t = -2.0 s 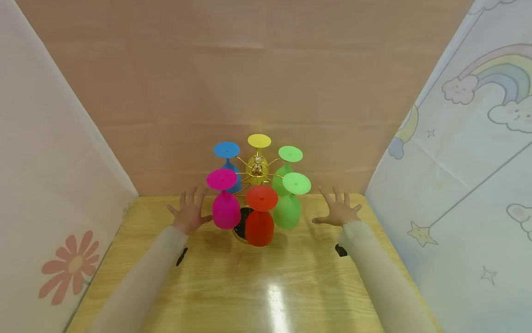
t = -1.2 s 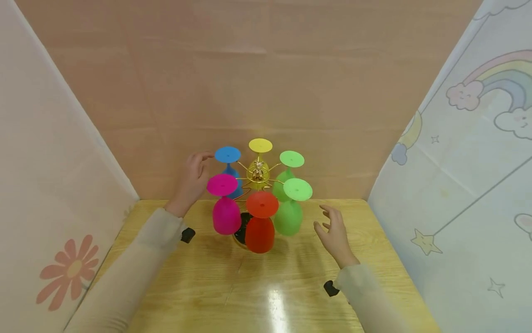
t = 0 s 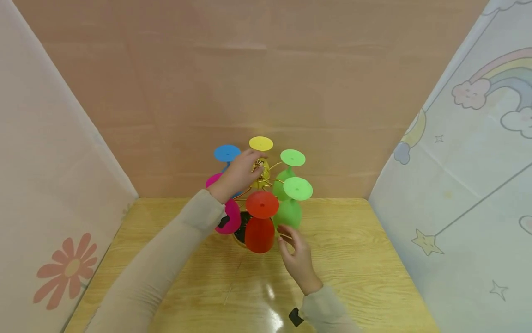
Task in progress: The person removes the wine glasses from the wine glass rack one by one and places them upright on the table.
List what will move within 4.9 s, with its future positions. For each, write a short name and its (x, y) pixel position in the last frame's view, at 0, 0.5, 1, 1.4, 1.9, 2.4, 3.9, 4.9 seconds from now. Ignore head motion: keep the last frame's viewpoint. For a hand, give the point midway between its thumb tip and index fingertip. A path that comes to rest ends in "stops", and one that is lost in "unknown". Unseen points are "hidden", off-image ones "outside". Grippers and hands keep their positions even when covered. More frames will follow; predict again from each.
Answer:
red plastic wine glass: (260, 227) (260, 227) (260, 226) (259, 225) (258, 225) (257, 223) (249, 219) (244, 224)
right hand: (282, 235) (269, 232) (265, 234) (263, 235) (261, 237) (260, 234) (252, 229) (248, 236)

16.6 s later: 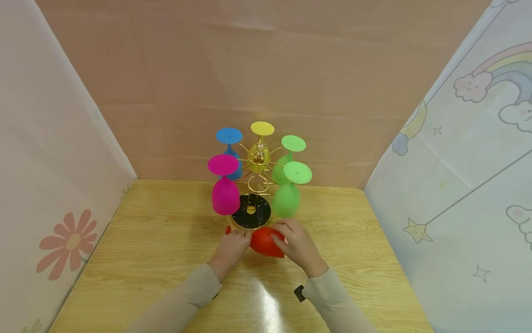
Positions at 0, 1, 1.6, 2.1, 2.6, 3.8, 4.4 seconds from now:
red plastic wine glass: (261, 240) (232, 239) (211, 233) (197, 216) (190, 207) (183, 202) (184, 203)
pink plastic wine glass: (225, 189) (225, 189) (225, 189) (225, 189) (225, 189) (228, 189) (242, 196)
left hand: (247, 241) (219, 240) (201, 235) (191, 223) (189, 217) stops
right hand: (275, 235) (275, 189) (263, 163) (264, 149) (260, 146) (259, 144) (265, 145)

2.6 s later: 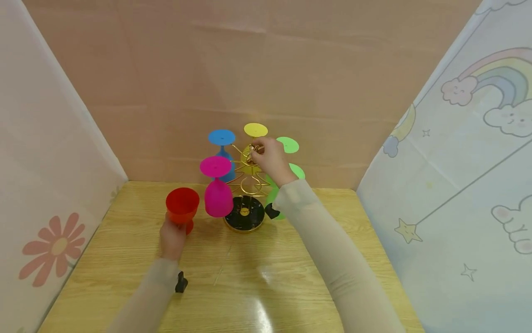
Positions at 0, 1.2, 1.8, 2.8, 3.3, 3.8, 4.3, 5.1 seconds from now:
red plastic wine glass: (182, 209) (175, 204) (176, 204) (177, 208) (176, 207) (177, 207) (177, 208) (167, 196)
pink plastic wine glass: (218, 191) (221, 191) (235, 198) (242, 202) (249, 204) stops
left hand: (181, 219) (180, 215) (182, 216) (182, 220) (181, 221) (181, 223) (177, 222) (156, 195)

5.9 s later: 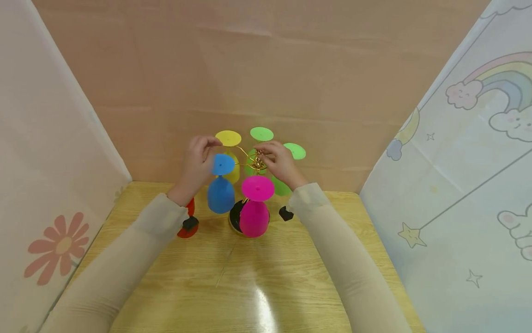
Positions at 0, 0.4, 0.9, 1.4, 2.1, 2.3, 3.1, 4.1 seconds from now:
left hand: (218, 147) (249, 143) (264, 145) (265, 147) stops
right hand: (260, 152) (273, 149) (290, 172) (288, 195) (279, 206) (277, 207) (264, 213) (260, 215)

